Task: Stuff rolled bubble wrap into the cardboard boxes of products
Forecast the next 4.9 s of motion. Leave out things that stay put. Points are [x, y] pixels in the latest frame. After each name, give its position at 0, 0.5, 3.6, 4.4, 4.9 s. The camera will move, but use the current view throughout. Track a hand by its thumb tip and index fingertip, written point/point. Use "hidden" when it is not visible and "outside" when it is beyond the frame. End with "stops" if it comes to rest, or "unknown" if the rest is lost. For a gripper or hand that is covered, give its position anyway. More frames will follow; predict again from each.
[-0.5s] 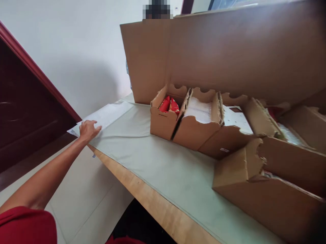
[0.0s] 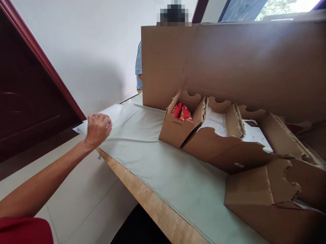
bubble wrap sheet: [108, 119] [134, 162] hidden [159, 184] [151, 183]
left hand: [110, 125]/[111, 126] [133, 187]/[137, 192] unknown

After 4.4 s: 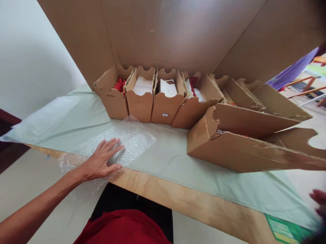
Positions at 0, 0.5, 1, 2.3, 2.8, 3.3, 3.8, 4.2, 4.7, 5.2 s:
bubble wrap sheet: [110, 150] [107, 153] [130, 157] [146, 158] [142, 159] [149, 163] [150, 160] [153, 162] [148, 162] [152, 164]
left hand: [118, 162]/[122, 147] [59, 178]/[58, 176] [89, 158]/[92, 148] [115, 164]/[119, 148] [124, 184]/[133, 164] [112, 157]/[111, 155] [114, 151]/[111, 153] [115, 150]/[113, 148] [114, 150]/[105, 153] [139, 121]/[138, 117]

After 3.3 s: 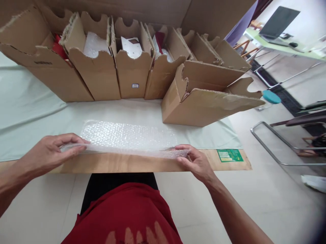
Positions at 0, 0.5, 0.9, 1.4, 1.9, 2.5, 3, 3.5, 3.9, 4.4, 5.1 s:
bubble wrap sheet: [128, 140] [130, 137] [133, 138] [129, 140] [132, 140] [125, 135] [117, 124] [120, 126] [120, 128] [119, 134] [117, 129]
left hand: [83, 146]/[83, 144] [85, 139]/[82, 142] [86, 138]/[84, 136] [85, 138]/[75, 144] [106, 97]/[105, 93] [118, 170]/[126, 153] [118, 144]/[113, 133] [114, 144]/[118, 135] [120, 156]/[122, 144] [116, 159]/[118, 157] [112, 141]/[111, 136]
right hand: [178, 154]/[176, 153] [175, 141]/[176, 145] [175, 138]/[177, 137] [166, 137]/[169, 137] [153, 167]/[154, 150] [148, 163]/[139, 154] [128, 135]/[127, 125] [140, 142]/[132, 128] [141, 145]/[129, 144] [136, 153]/[128, 147] [130, 148]/[123, 144]

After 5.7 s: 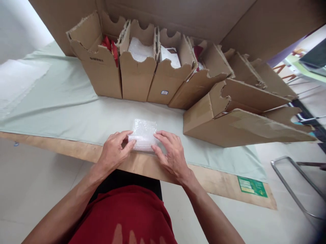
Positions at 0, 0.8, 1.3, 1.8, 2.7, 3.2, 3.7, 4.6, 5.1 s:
cardboard box of snack packets: [239, 117] [239, 117] [239, 117] [253, 123] [229, 124] [232, 123] [158, 118] [159, 121] [97, 129]
bubble wrap sheet: [143, 136] [145, 156] [265, 158] [296, 115] [258, 120] stops
left hand: [133, 140]/[133, 133] [139, 158]/[133, 133] [163, 165]/[164, 146] [243, 123]/[254, 123] [218, 126]/[249, 95] [217, 132]/[210, 107] [152, 143]/[141, 126] [134, 146]/[126, 125] unknown
right hand: [151, 145]/[148, 137] [153, 167]/[155, 141] [285, 163]/[282, 157] [305, 114]/[304, 111] [296, 115]/[284, 107] [255, 143]/[252, 132] [191, 149]/[194, 135] [188, 150]/[195, 133] [136, 139]/[139, 120]

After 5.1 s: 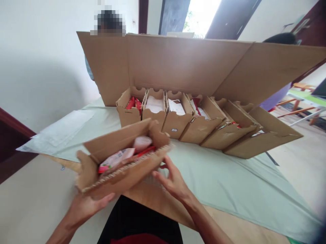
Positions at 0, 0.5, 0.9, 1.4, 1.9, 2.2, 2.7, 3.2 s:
cardboard box of snack packets: [124, 159] [112, 124] [106, 107] [103, 109] stops
right hand: [153, 171]/[155, 154] [140, 163]/[136, 152] [139, 165]/[135, 159] [135, 167]/[132, 161] [133, 178]/[132, 168] [143, 210]/[144, 194] [145, 219]/[146, 199] [171, 210]/[165, 197]

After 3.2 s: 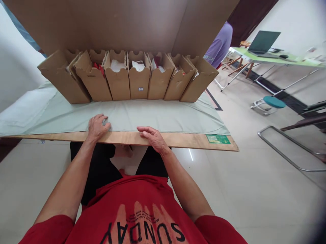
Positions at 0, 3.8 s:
left hand: [108, 124]/[108, 118] [135, 110]/[132, 109]
right hand: [141, 133]/[138, 130] [182, 72]/[177, 73]

